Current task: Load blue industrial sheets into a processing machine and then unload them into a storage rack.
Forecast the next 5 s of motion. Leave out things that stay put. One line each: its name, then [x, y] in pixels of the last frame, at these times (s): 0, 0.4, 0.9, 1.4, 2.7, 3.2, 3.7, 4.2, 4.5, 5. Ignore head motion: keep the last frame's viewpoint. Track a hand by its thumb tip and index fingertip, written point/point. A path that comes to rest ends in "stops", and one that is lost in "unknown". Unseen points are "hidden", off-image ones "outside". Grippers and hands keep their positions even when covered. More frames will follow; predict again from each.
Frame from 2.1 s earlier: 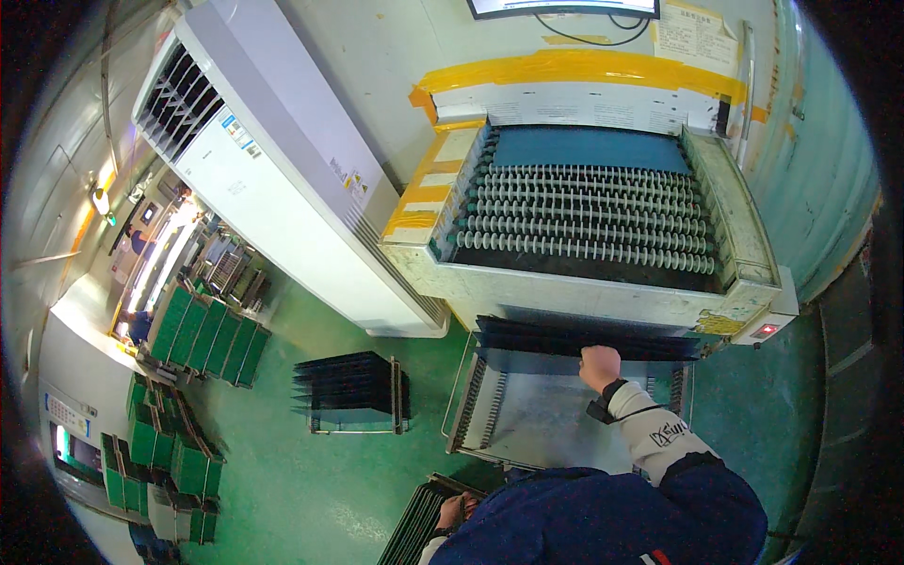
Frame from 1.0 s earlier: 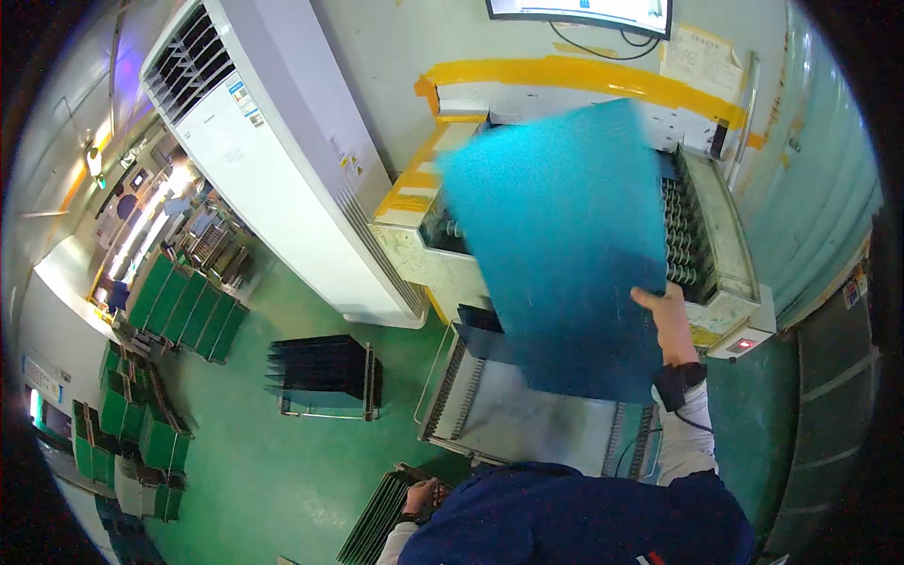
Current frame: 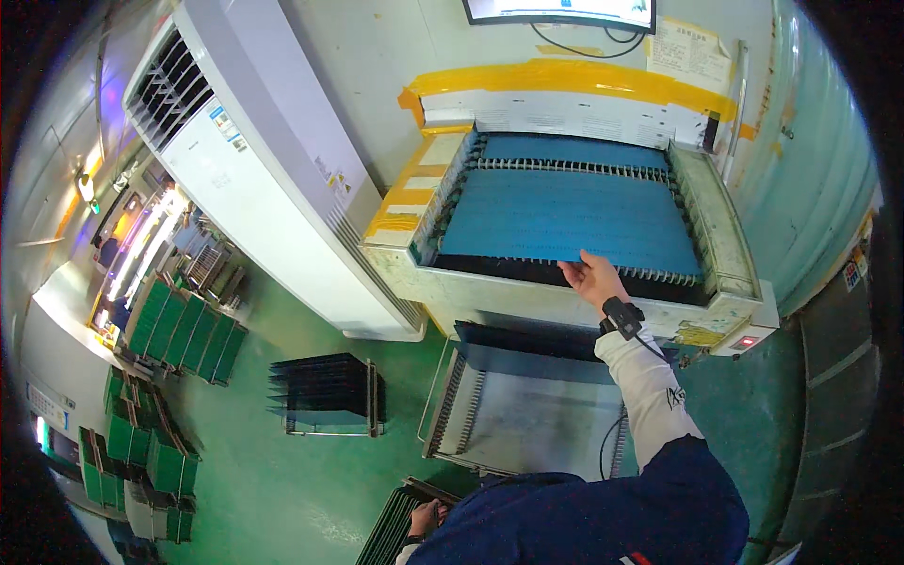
blue rectangular sheet: [568, 216] [580, 182] stops
right hand: [584, 251]/[577, 253] [583, 263]/[569, 271] [558, 343]/[560, 345] [563, 372]/[569, 370] stops

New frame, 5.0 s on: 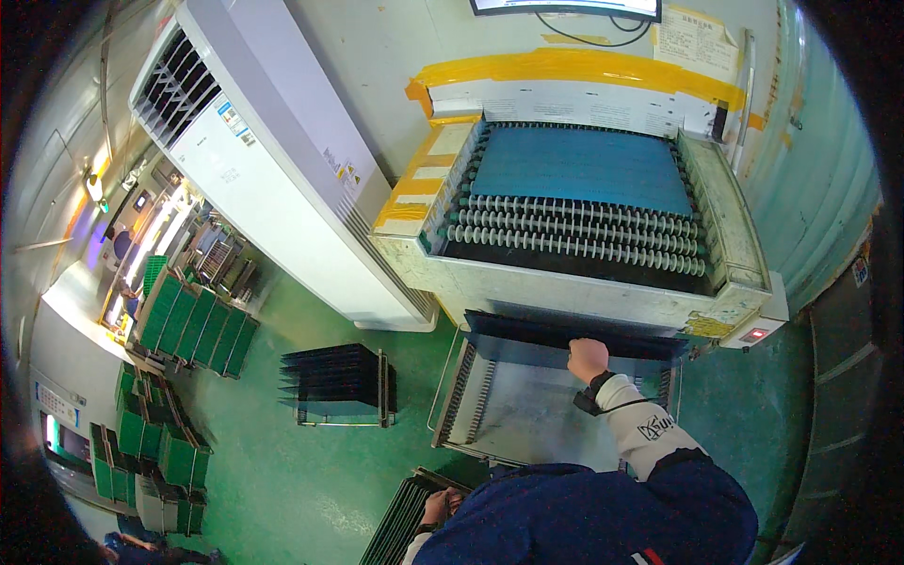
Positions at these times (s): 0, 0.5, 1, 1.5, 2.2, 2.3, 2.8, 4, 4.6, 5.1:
blue rectangular sheet: [575, 347] [574, 347] [571, 345] [567, 345] [513, 279] [549, 244] [519, 251] [538, 223] [539, 218] [535, 199]
right hand: [573, 356]/[575, 354] [573, 357]/[576, 354] [574, 355]/[575, 353] [572, 352]/[575, 349] [641, 287]/[643, 278] [655, 272]/[653, 266] [596, 289]/[595, 294] [586, 275]/[578, 288] [584, 279]/[573, 288] [566, 341]/[567, 338]

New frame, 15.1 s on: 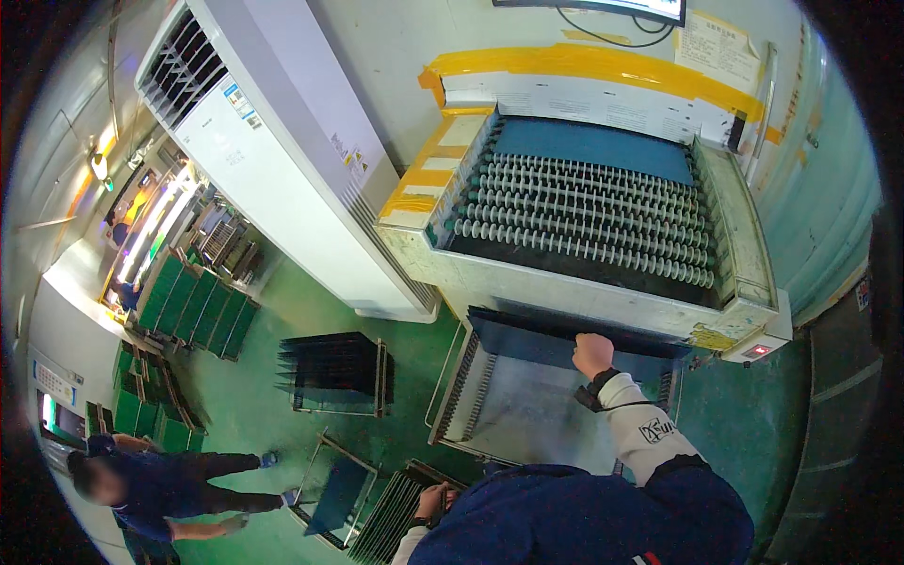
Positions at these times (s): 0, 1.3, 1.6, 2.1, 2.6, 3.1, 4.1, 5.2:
blue rectangular sheet: [572, 349] [574, 228] [567, 212] [573, 205] [573, 204] [571, 197] [565, 191] [565, 191]
right hand: [576, 350]/[582, 349] [646, 283]/[647, 272] [640, 271]/[635, 264] [619, 243]/[613, 247] [595, 233]/[590, 237] [582, 245]/[586, 224] [590, 244]/[593, 231] [571, 357]/[570, 333]

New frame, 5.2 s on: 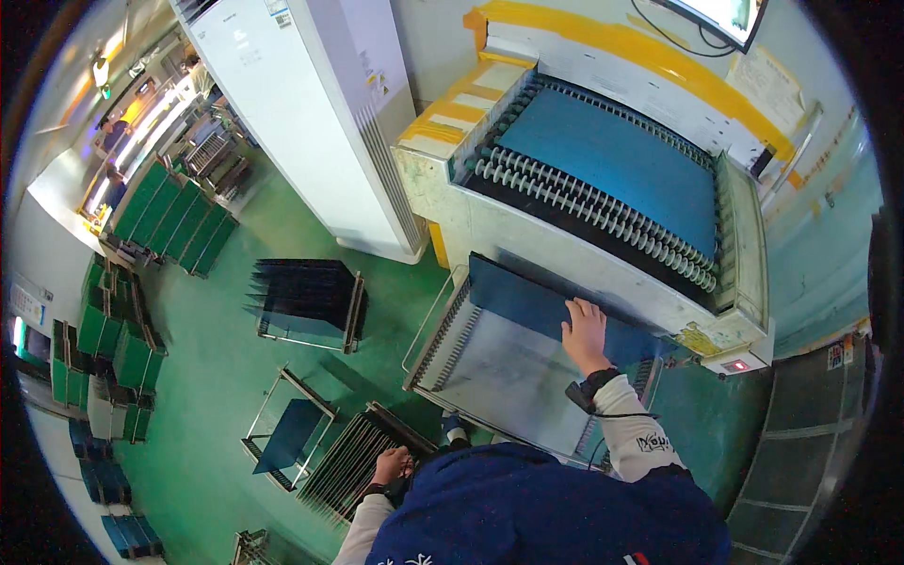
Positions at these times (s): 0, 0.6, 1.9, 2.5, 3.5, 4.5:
blue rectangular sheet: [551, 314] [551, 314] [558, 315] [602, 216] [605, 223] [611, 212]
left hand: [405, 448]/[406, 454] [407, 451]/[408, 454] [406, 449]/[409, 458] [411, 433]/[413, 440] [412, 432]/[412, 444] [409, 429]/[414, 436]
right hand: [567, 325]/[572, 301] [565, 341]/[567, 316] [561, 321]/[567, 317] [664, 271]/[665, 263] [604, 280]/[599, 282] [604, 272]/[601, 277]

